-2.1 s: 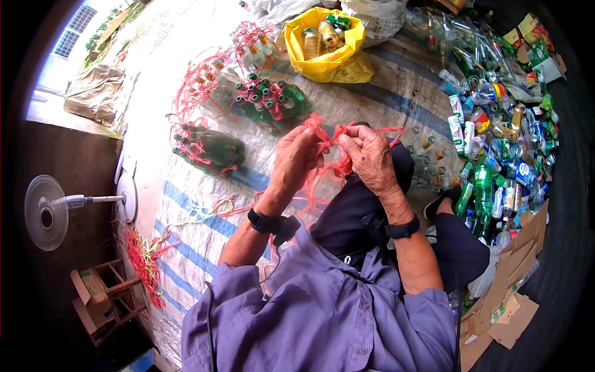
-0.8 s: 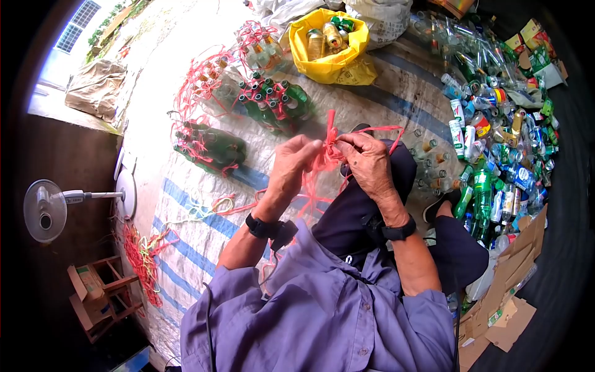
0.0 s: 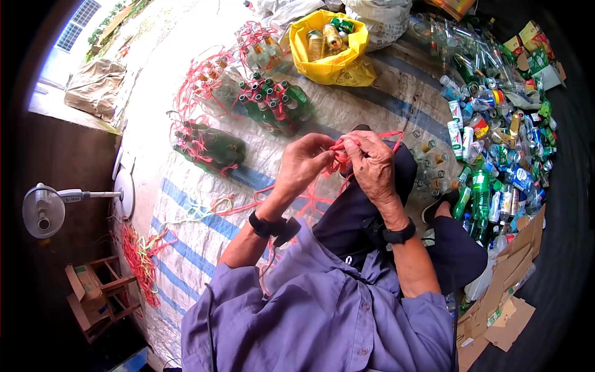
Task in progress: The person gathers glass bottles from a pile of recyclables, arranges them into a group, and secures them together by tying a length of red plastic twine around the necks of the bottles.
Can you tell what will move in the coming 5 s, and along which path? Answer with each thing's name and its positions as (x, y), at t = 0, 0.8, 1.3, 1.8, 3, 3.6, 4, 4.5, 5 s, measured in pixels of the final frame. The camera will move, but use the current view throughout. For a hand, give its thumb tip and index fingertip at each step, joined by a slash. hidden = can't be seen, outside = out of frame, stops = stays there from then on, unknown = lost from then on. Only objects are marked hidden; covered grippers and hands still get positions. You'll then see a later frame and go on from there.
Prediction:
red plastic twine: (338, 153) (340, 150) (338, 141) (337, 139) (333, 152) (324, 143) (283, 114) (266, 108) (278, 116)
left hand: (333, 150)/(332, 144) (327, 143)/(330, 144) (327, 146)/(331, 147) (337, 154)/(333, 143) (329, 150)/(330, 153) (314, 134)/(319, 138) (265, 64)/(274, 67) (226, 5)/(245, 6) (250, 14)/(265, 15)
right hand: (349, 140)/(348, 135) (357, 128)/(358, 128) (334, 157)/(341, 148) (342, 151)/(345, 147) (339, 153)/(343, 152) (333, 154)/(336, 144) (336, 149)/(341, 138) (335, 151)/(339, 141) (338, 152)/(340, 143)

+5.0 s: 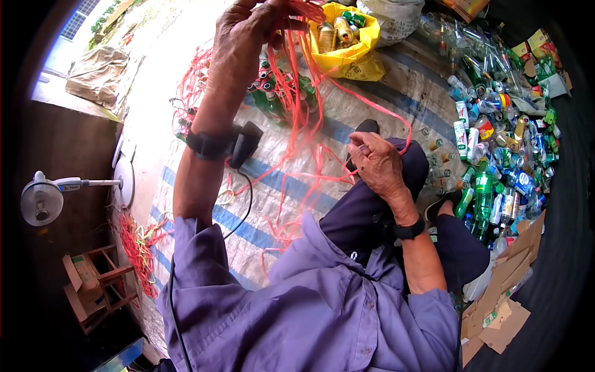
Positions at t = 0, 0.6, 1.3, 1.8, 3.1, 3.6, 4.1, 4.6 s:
red plastic twine: (299, 104) (289, 108) (311, 142) (324, 107) (303, 129) (291, 130) (277, 130) (260, 152)
left hand: outside (245, 0)/(257, 0) (247, 70)/(251, 73) (246, 108)/(252, 103) (248, 75)/(253, 69) (254, 71)/(260, 64) (184, 51)/(205, 29) unknown
right hand: (353, 146)/(355, 136) (359, 166)/(362, 167) (448, 95)/(439, 99) (543, 118)/(536, 111) (457, 112)/(451, 110) (353, 115)/(351, 112) (316, 164)/(320, 149) (332, 176)/(329, 170)

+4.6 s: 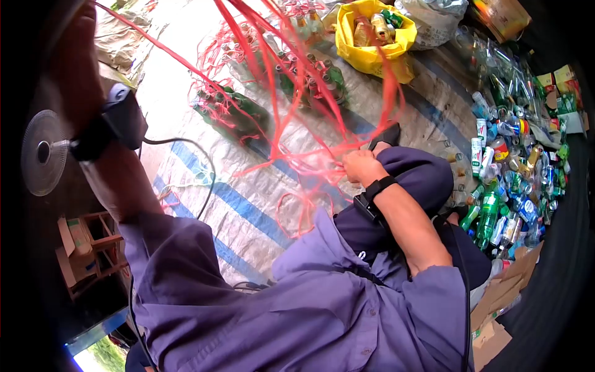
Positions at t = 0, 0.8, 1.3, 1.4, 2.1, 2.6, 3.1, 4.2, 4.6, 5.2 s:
red plastic twine: (297, 139) (327, 150) (335, 144) (335, 139) (331, 143) (349, 158) (357, 166) (379, 182) (369, 178) (358, 163)
right hand: (353, 172)/(350, 166) (413, 147)/(402, 144) (482, 111)/(473, 105) (473, 116)/(463, 111) (504, 136)/(496, 129) (511, 152)/(504, 146) (504, 157)/(496, 148) (455, 131)/(432, 132) (540, 140)/(526, 128) (557, 203)/(554, 194)

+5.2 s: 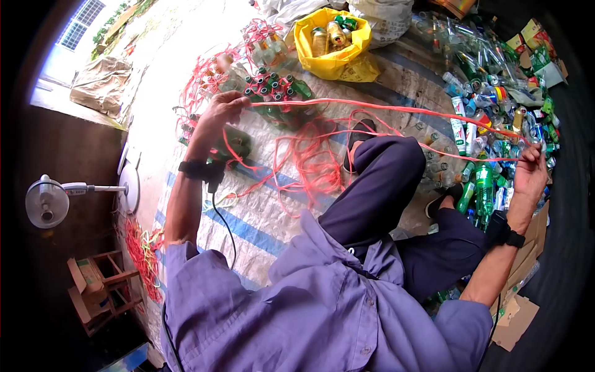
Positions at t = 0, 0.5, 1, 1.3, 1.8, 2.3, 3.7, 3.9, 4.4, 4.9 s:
red plastic twine: (314, 156) (314, 159) (368, 155) (398, 149) (323, 155) (311, 150) (462, 212) (461, 201) (433, 113) (406, 130)
left hand: (248, 96)/(250, 102) (332, 48)/(343, 45) (469, 113)/(469, 103) (390, 145)/(391, 136) (279, 165)/(280, 167) (209, 61)/(235, 68) (514, 71)/(508, 77) (486, 83)/(479, 75) (430, 110)/(414, 124) (449, 41)/(469, 77)
right hand: (543, 148)/(537, 141) (443, 124)/(432, 124) (383, 135)/(373, 140) (472, 118)/(454, 114) (529, 142)/(520, 129) (536, 181)/(527, 169) (475, 266)/(464, 271) (495, 227)/(486, 227) (452, 71)/(447, 67) (371, 156)/(372, 136)

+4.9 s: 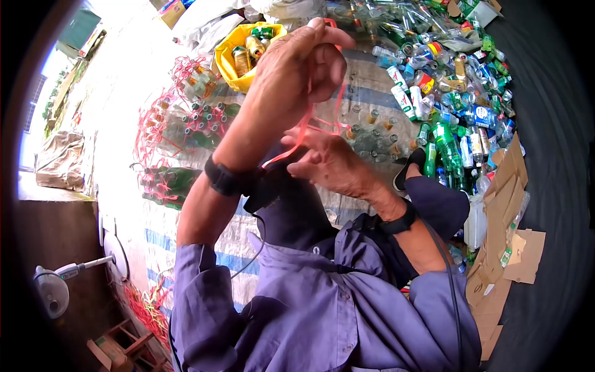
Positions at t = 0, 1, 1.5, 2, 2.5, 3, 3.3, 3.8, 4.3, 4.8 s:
red plastic twine: (307, 126) (379, 138) (393, 117) (390, 119) (369, 125) (370, 149) (375, 138) (370, 149) (375, 149) (359, 172)
left hand: (315, 20)/(354, 45) (347, 131)/(347, 127) (317, 116)/(317, 113) (309, 108)/(307, 104) (333, 118)/(333, 116) (354, 149)/(353, 146) (321, 128)/(320, 125) (356, 154)/(359, 148) (333, 143)/(334, 140) (354, 173)/(355, 168)
right hand: (288, 162)/(286, 141) (408, 146)/(409, 144) (507, 143)/(505, 139) (534, 183)/(532, 181) (491, 192)/(492, 180) (391, 164)/(388, 157) (469, 168)/(471, 171) (374, 156)/(371, 136) (444, 164)/(448, 165) (363, 181)/(361, 176)

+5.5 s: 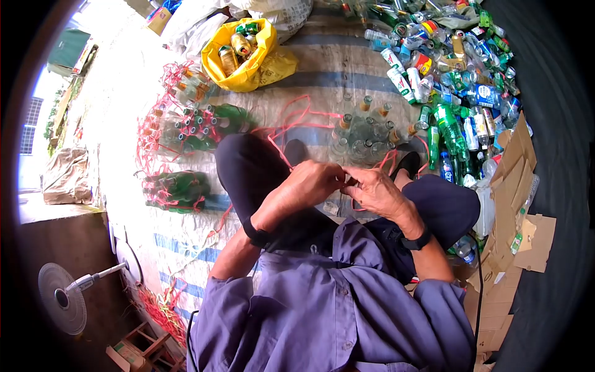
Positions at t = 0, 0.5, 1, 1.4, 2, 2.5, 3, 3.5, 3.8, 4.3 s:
red plastic twine: (346, 179) (357, 139) (347, 162) (354, 129) (341, 136) (296, 111) (283, 97) (233, 154) (242, 190) (270, 100)
left hand: (338, 182)/(340, 176) (279, 133)/(280, 131) (319, 166)/(322, 162) (294, 137)/(296, 131) (260, 114)/(263, 112) (178, 103)/(181, 102) (175, 92)/(177, 91) (243, 78)/(246, 74) (293, 84)/(288, 83) (237, 102)/(238, 101)
right hand: (348, 186)/(343, 164) (433, 158)/(436, 158) (361, 171)/(359, 163) (413, 160)/(419, 151) (362, 147)/(360, 147) (414, 134)/(411, 142) (440, 135)/(435, 138) (394, 136)/(398, 119) (310, 104)/(310, 94) (440, 108)/(431, 109)

